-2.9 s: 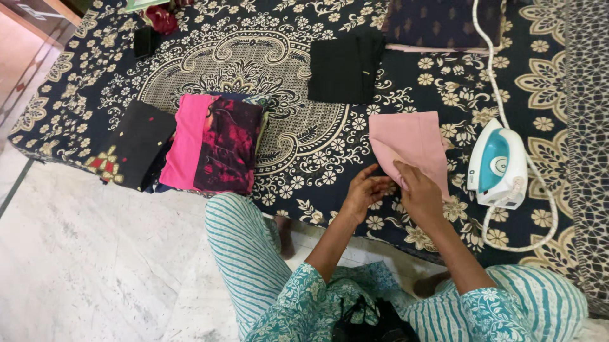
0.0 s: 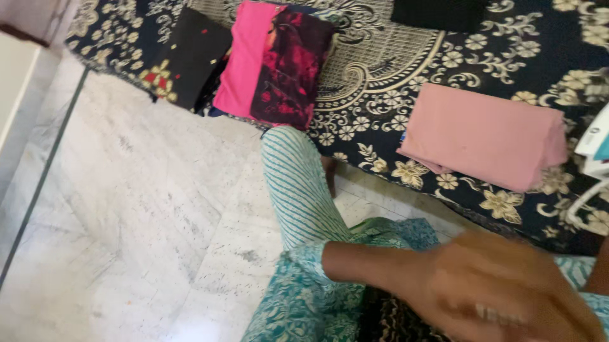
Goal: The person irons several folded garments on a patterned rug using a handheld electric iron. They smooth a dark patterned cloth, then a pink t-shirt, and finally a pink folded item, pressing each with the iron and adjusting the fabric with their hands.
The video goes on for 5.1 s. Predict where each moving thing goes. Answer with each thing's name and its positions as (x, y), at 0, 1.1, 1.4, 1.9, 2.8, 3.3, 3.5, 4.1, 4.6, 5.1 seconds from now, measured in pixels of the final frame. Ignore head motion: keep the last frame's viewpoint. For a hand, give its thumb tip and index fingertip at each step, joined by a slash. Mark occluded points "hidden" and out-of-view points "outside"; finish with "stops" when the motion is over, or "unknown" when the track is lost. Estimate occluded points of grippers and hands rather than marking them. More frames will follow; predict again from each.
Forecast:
white and teal electric iron: (598, 144) (512, 163) (561, 169) (483, 170) (501, 157) (463, 162) (465, 169) (429, 143) (433, 130) (441, 142)
left hand: (558, 323)/(591, 302) (412, 180)/(429, 154) (414, 180)/(428, 154) (411, 179)/(427, 154) (417, 179)/(427, 158) (486, 183)/(483, 161) (492, 167)/(489, 155) (444, 135)/(447, 129) (449, 115)/(452, 114) (457, 120)/(460, 129)
right hand: (589, 153)/outside (519, 173)/(531, 136) (573, 166)/(602, 135) (499, 184)/(502, 142) (511, 167)/(525, 128) (502, 165)/(497, 151) (529, 171)/(538, 146) (518, 176)/(526, 147) (518, 173)/(529, 145) (524, 170)/(530, 144)

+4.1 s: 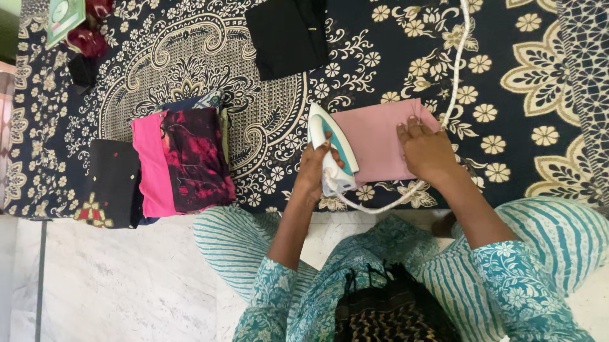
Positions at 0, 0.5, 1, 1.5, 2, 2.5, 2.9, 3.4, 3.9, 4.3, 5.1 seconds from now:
white and teal electric iron: (331, 150) (330, 138) (339, 146) (350, 161) (346, 157) (321, 133) (320, 155) (319, 142) (345, 138) (356, 165) (381, 159)
left hand: (328, 144)/(333, 136) (324, 126)/(331, 122) (329, 129)/(341, 133) (343, 149)/(355, 151) (342, 144)/(352, 146) (308, 115)/(319, 119) (314, 140)/(323, 144) (317, 125)/(326, 130) (343, 120)/(352, 127) (357, 157)/(366, 157) (384, 154)/(392, 154)
right hand: (407, 152)/(402, 125) (406, 149)/(403, 122) (407, 145)/(402, 122) (406, 148)/(401, 124) (405, 154)/(400, 125) (402, 158)/(397, 125) (400, 156)/(396, 124) (401, 156)/(396, 124) (409, 156)/(400, 128) (409, 156)/(405, 134) (418, 132)/(418, 118)

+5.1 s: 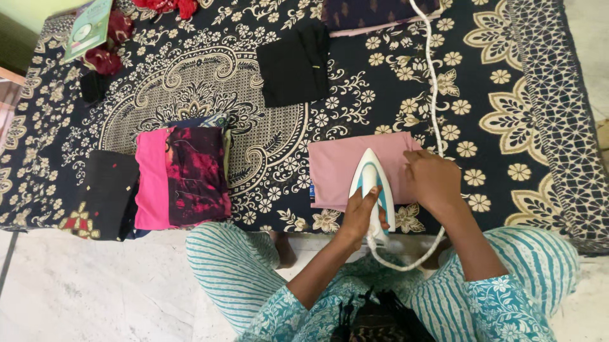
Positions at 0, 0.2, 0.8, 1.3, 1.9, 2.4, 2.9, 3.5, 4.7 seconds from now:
white and teal electric iron: (372, 191) (380, 177) (372, 176) (406, 164) (359, 184) (396, 171) (402, 157) (390, 168) (478, 158)
left hand: (375, 185)/(382, 187) (386, 165)/(390, 173) (326, 183)/(316, 176) (318, 194)/(309, 179) (327, 193)/(316, 168) (324, 194)/(312, 169) (324, 210)/(319, 171) (328, 210)/(315, 168) (338, 205)/(344, 196)
right hand: (406, 168)/(406, 157) (416, 163)/(415, 152) (353, 207)/(366, 155) (389, 174)/(396, 143) (354, 195)/(349, 164) (398, 178)/(400, 149) (406, 177)/(411, 147) (391, 182)/(391, 152) (379, 210)/(366, 182)

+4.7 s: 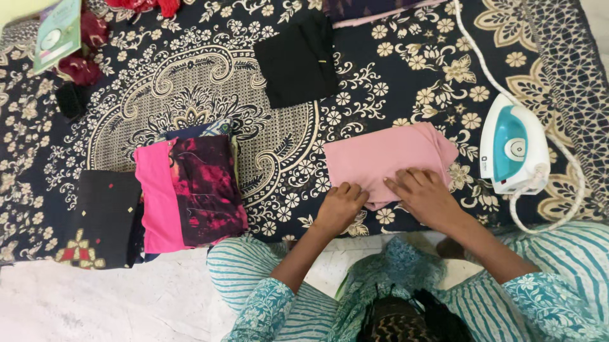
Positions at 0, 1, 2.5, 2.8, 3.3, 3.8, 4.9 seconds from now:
white and teal electric iron: (514, 147) (514, 147) (514, 147) (514, 147) (512, 137) (376, 175) (419, 154)
folded light pink garment: (388, 163) (387, 165) (376, 141) (381, 161) stops
left hand: (358, 205)/(365, 195) (339, 166)/(316, 154) (332, 185)/(334, 177) (332, 200)/(323, 188) (339, 197)/(333, 170) (348, 227)/(341, 180) (342, 205)/(325, 181)
right hand: (403, 207)/(387, 179) (427, 153)/(453, 122) (445, 170)/(427, 160) (480, 163)/(486, 139) (520, 155)/(548, 116) (394, 199)/(391, 160) (418, 183)/(417, 149)

